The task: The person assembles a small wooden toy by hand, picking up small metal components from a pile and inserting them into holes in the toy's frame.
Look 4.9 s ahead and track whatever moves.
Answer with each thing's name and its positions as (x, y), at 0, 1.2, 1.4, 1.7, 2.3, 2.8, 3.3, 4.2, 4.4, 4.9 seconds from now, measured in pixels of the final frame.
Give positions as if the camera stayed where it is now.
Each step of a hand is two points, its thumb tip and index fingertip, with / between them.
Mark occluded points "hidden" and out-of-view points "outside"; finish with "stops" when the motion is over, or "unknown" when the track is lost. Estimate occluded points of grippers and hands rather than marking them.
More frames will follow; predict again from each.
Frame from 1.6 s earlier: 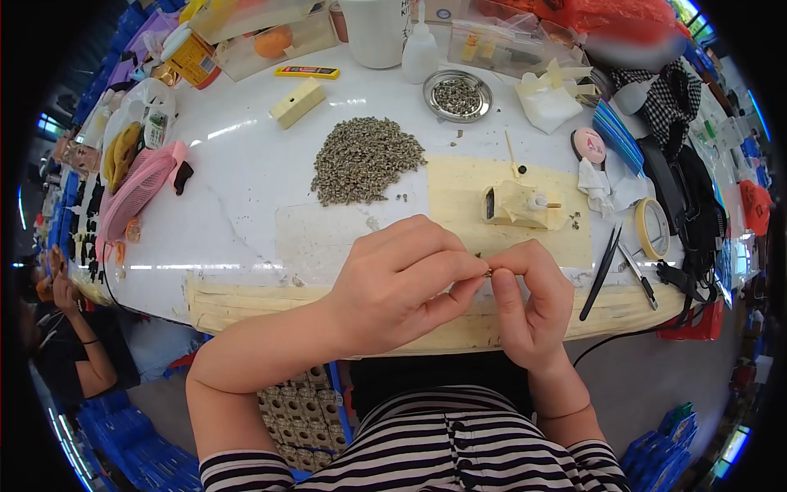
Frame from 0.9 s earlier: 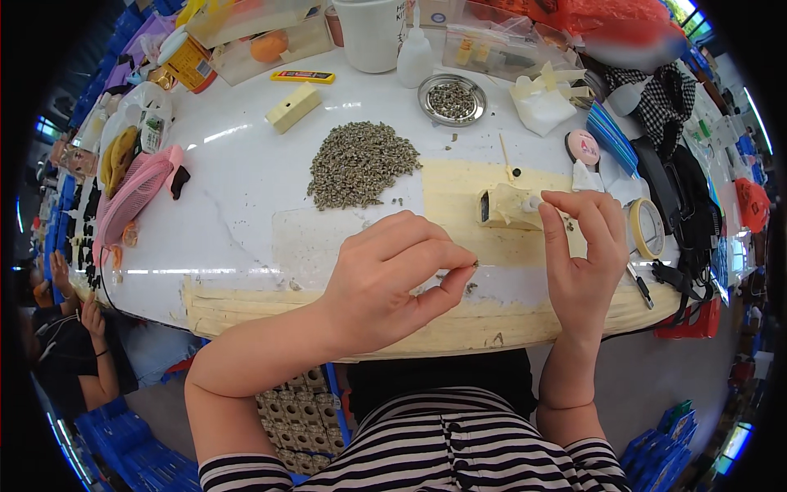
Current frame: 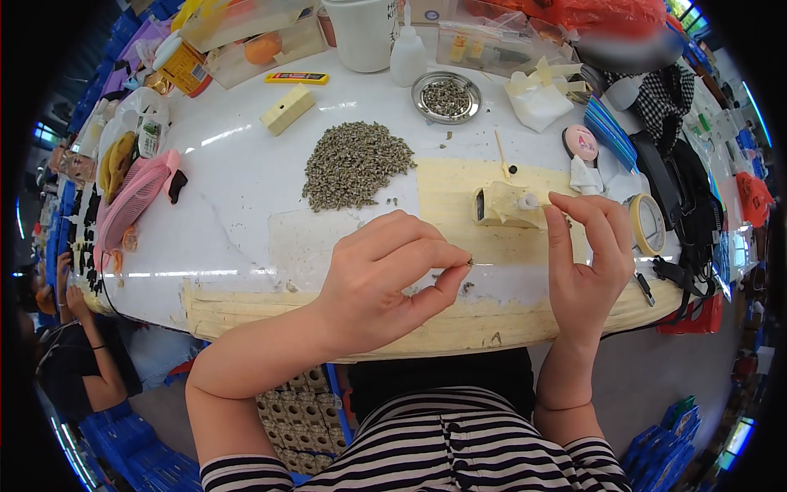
small metal component: (470, 261) hidden hidden (472, 264) (470, 263) (470, 268) (469, 263) (475, 269) stops
wooden applicator stick: (542, 204) (508, 259) (508, 259) (510, 262) (543, 203) stops
right hand: (552, 211)/(561, 203) (531, 257)/(525, 243) (528, 259)/(524, 245) (533, 265)/(530, 249) (547, 208)/(556, 193) (468, 279)/(471, 267) (474, 277)/(480, 255) (472, 279)/(481, 266) (471, 284)/(477, 274) (474, 282)/(485, 269)

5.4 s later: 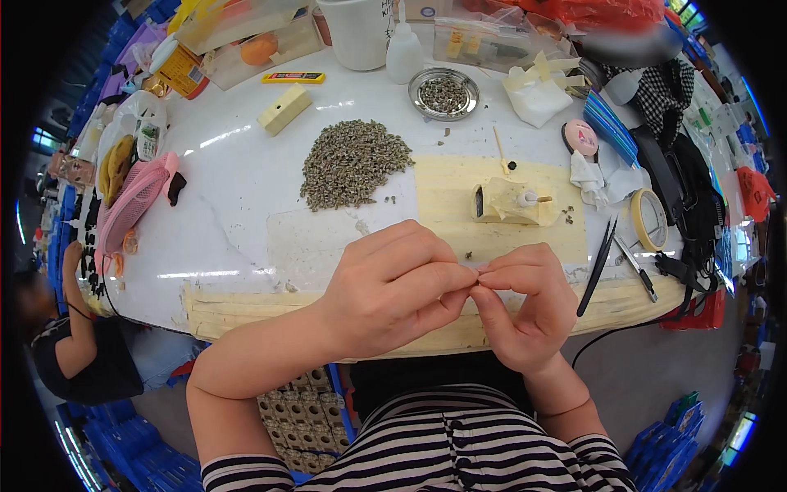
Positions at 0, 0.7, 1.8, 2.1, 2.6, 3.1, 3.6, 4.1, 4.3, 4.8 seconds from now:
small metal component: (477, 278) (480, 278) (483, 281) (484, 280) (482, 278) (482, 281) (483, 280) (477, 274) (471, 269) (469, 264)
right hand: (474, 282)/(486, 275) (475, 280)/(489, 274) (481, 274)/(483, 273) (481, 275)/(485, 275) (475, 277)/(480, 276) (481, 275)/(487, 275) (482, 275)/(487, 277) (490, 268)/(496, 267) (562, 232)/(570, 222) (555, 208)/(568, 201)

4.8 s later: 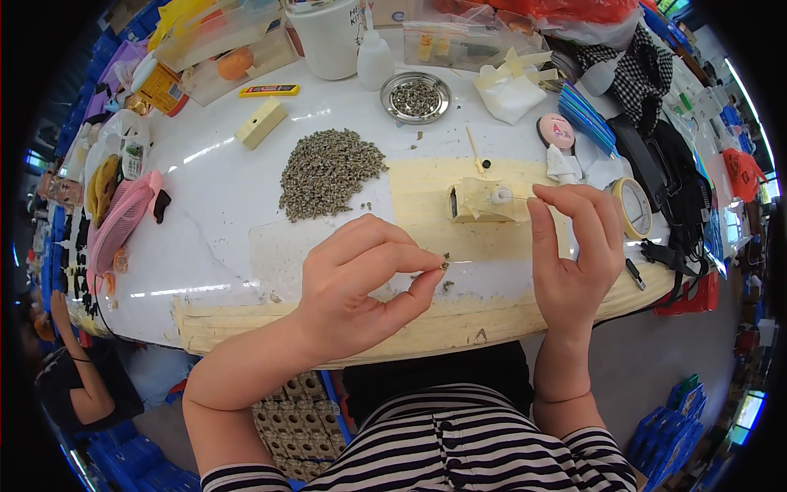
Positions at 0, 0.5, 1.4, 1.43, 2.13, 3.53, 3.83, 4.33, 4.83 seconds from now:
wooden applicator stick: (520, 198) (490, 258) (481, 265) (481, 265) (526, 191) (512, 199) stops
right hand: (530, 203)/(542, 195) (511, 258)/(506, 243) (495, 264)/(497, 251) (494, 264)/(497, 251) (539, 191)/(546, 185) (446, 277)/(453, 256) (449, 278)/(457, 267) (446, 275)/(462, 271) (449, 275)/(456, 274)

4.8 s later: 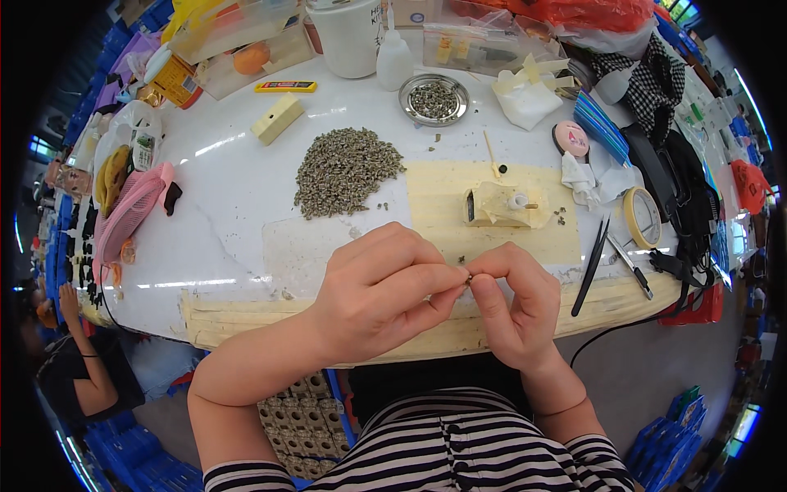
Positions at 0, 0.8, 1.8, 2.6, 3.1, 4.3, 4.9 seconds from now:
small metal component: (470, 278) (471, 278) (468, 275) (464, 273) (460, 266) stops
left hand: (442, 284)/(460, 273) (443, 286)/(459, 275) (442, 281)/(459, 269) (440, 277)/(455, 267) (437, 274)/(451, 262) (435, 270)/(447, 260) (436, 271)/(443, 263)
right hand: (464, 278)/(471, 278) (469, 275)/(478, 277) (467, 270)/(470, 274) (460, 279)/(466, 265) (459, 282)/(469, 270) (462, 285)/(465, 265) (457, 293)/(455, 265)

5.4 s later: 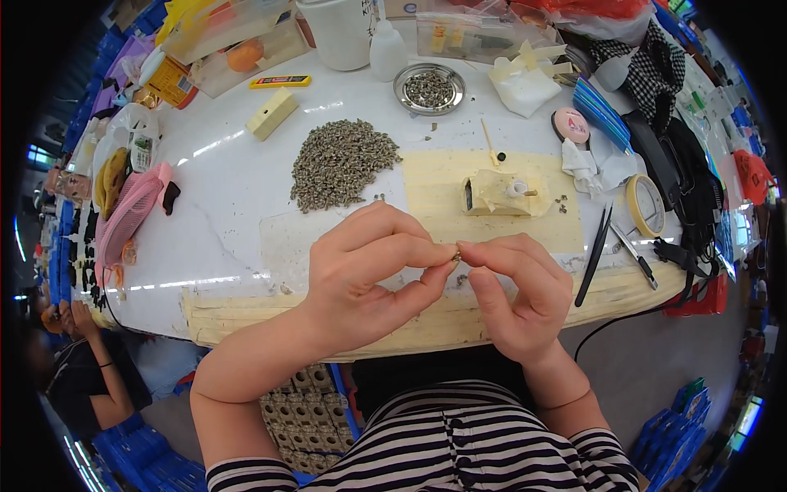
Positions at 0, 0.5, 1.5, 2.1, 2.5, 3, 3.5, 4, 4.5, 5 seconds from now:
small metal component: (456, 256) (459, 261) (465, 270) stops
left hand: (437, 264)/(446, 254) (432, 270)/(446, 260) (437, 276)/(461, 266) stops
right hand: (461, 271)/(463, 246) (458, 271)/(466, 259) (463, 268)/(473, 264) (470, 267)/(475, 269) (467, 265)/(479, 264) (467, 266)/(474, 267) (467, 263)/(472, 263) (465, 262)/(475, 263) (473, 259)/(477, 254) (463, 269)/(468, 259)

